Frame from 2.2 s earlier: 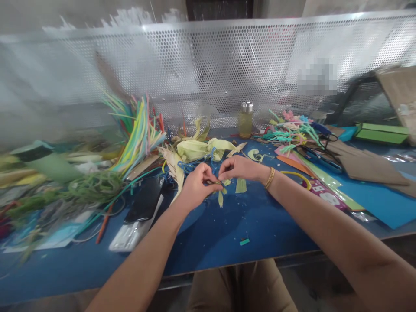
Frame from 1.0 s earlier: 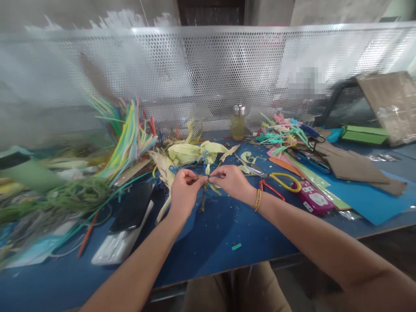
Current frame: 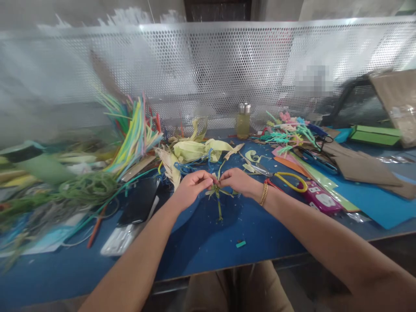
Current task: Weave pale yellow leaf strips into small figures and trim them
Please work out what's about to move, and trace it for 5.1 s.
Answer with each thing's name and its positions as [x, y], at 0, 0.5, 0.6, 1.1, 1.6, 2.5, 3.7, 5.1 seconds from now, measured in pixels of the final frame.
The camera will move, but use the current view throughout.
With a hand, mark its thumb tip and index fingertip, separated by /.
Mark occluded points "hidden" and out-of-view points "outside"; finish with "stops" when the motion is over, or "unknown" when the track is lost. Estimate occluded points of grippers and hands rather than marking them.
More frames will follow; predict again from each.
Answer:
small woven leaf figure: [217, 192] [218, 196] [219, 196] [221, 198] [219, 195] [220, 191] [213, 187] [215, 181]
left hand: [214, 180]/[212, 189] [219, 190]/[217, 189] [219, 190]/[217, 189] [219, 189]/[217, 191] [218, 186]/[216, 186] [215, 183]/[216, 183] [211, 177]/[212, 177] [209, 173]/[204, 177]
right hand: [219, 186]/[221, 187] [221, 185]/[222, 188] [222, 183]/[224, 186] [217, 181]/[209, 181] [221, 183]/[220, 186] [218, 181]/[215, 173] [220, 176]/[215, 176] [225, 174]/[221, 172]

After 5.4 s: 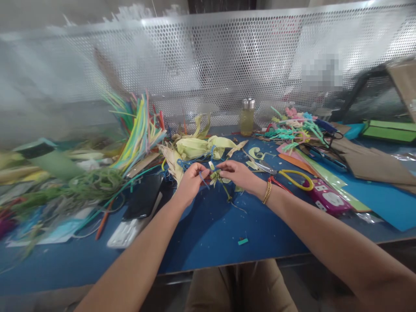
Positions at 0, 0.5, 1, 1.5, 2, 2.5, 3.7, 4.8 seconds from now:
small woven leaf figure: [217, 177] [217, 178] [217, 179] [211, 181] [215, 185] [217, 185] [215, 187] [218, 180]
left hand: [212, 170]/[207, 174] [210, 172]/[206, 180] [209, 173]/[208, 174] [213, 172]/[211, 173] [218, 177]/[215, 179] [218, 178]/[213, 178] [214, 174]/[219, 172] [214, 173]/[216, 172]
right hand: [220, 175]/[217, 170] [224, 172]/[225, 175] [226, 174]/[227, 176] [221, 174]/[221, 178] [222, 174]/[216, 172] [221, 174]/[218, 176] [219, 174]/[216, 176] [222, 172]/[222, 174]

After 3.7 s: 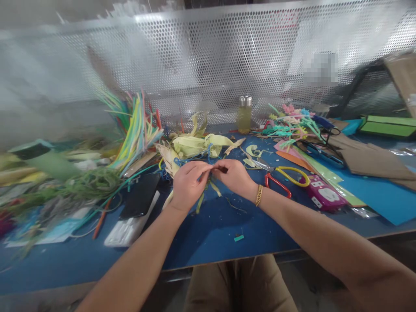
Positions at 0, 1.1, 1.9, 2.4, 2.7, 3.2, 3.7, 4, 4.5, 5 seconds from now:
small woven leaf figure: [209, 185] [212, 178] [213, 177] [210, 174] [217, 177] [218, 176] [209, 176] [215, 180] [216, 182] [211, 183]
left hand: [208, 171]/[213, 169] [208, 171]/[210, 170] [209, 171]/[209, 170] [202, 170]/[205, 172] [208, 174]/[212, 178] [218, 181]/[209, 191] [208, 170]/[208, 168] [212, 173]/[211, 174] [213, 174]/[211, 174] [208, 174]/[210, 171]
right hand: [214, 172]/[210, 173] [217, 170]/[216, 172] [221, 164]/[222, 168] [230, 156]/[233, 157] [230, 152]/[235, 153] [226, 159]/[229, 159] [220, 162]/[223, 166] [217, 160]/[213, 165] [217, 170]/[218, 174] [216, 170]/[212, 170]

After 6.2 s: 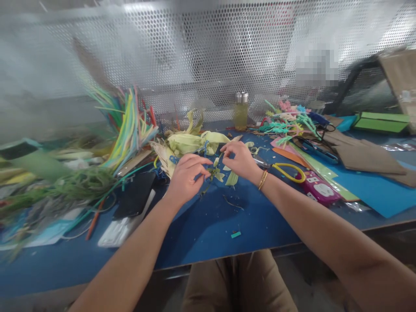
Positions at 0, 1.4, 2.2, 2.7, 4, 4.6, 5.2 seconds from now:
small woven leaf figure: [214, 172] [216, 169] [215, 170] [206, 171] [210, 175] [211, 174] [216, 171]
left hand: [205, 172]/[209, 177] [179, 154]/[175, 149] [202, 166]/[203, 168] [205, 169]/[205, 176] [209, 174]/[203, 175] stops
right hand: [226, 160]/[227, 162] [209, 168]/[214, 171] [212, 168]/[214, 169] [208, 171]/[210, 170] [208, 171]/[211, 172] [211, 169]/[211, 172] [284, 173]/[285, 171]

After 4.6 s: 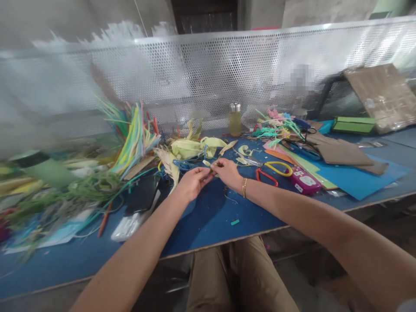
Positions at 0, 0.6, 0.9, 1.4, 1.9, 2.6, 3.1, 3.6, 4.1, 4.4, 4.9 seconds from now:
small woven leaf figure: [211, 169] [215, 167] [214, 167] [214, 165] [212, 168] [213, 168] [213, 166] [217, 166] [224, 169] [230, 168] [224, 164]
scissors with red and yellow handles: [266, 169] [266, 169] [262, 168] [252, 189] [239, 185] [232, 182] [236, 178] [230, 164] [242, 151] [249, 147] [235, 156]
left hand: [210, 170]/[207, 171] [211, 170]/[207, 170] [210, 169]/[207, 169] [208, 168]/[206, 168] [208, 171]/[205, 170] [210, 172]/[207, 171] [207, 169]/[203, 169] [204, 165]/[201, 166] [209, 167]/[206, 162] [230, 172]/[225, 170] [232, 166]/[223, 165]
right hand: [211, 166]/[211, 168] [272, 166]/[273, 165] [267, 175]/[265, 162] [248, 187]/[240, 186] [228, 189]/[228, 184] [220, 185]/[222, 185] [228, 181]/[224, 181] [219, 173]/[221, 154] [233, 154]/[237, 146] [241, 146]/[243, 142] [229, 160]/[232, 150]

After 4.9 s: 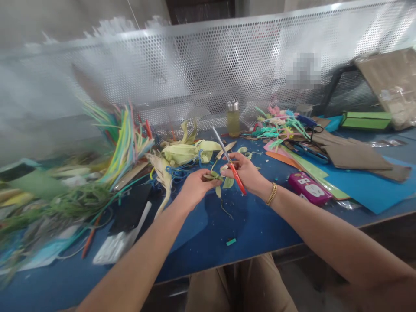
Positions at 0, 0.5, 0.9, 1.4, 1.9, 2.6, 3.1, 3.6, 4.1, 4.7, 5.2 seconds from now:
small woven leaf figure: [216, 179] [216, 186] [195, 173] [195, 176] [197, 177] [209, 178] [206, 178] [206, 180] [188, 168] [195, 176] [194, 172]
scissors with red and yellow handles: [231, 166] [229, 168] [226, 178] [222, 182] [226, 170] [229, 166] [226, 167] [226, 166] [220, 177] [223, 180] [219, 182]
left hand: [225, 182]/[216, 179] [221, 180]/[218, 183] [199, 170]/[197, 169] [198, 173]/[198, 174] [198, 169]/[195, 169] [214, 180]/[209, 178] [213, 179]/[211, 178] [214, 180]/[210, 181] [194, 167]/[190, 168] [198, 173]/[194, 174] [197, 169]/[194, 169]
right hand: [221, 175]/[226, 161] [219, 173]/[222, 164] [217, 187]/[218, 175] [212, 194]/[215, 187] [212, 177]/[218, 171] [217, 174]/[225, 160] [213, 178]/[222, 163] [213, 174]/[222, 162] [208, 183]/[211, 179] [215, 193]/[216, 189] [206, 190]/[213, 188]

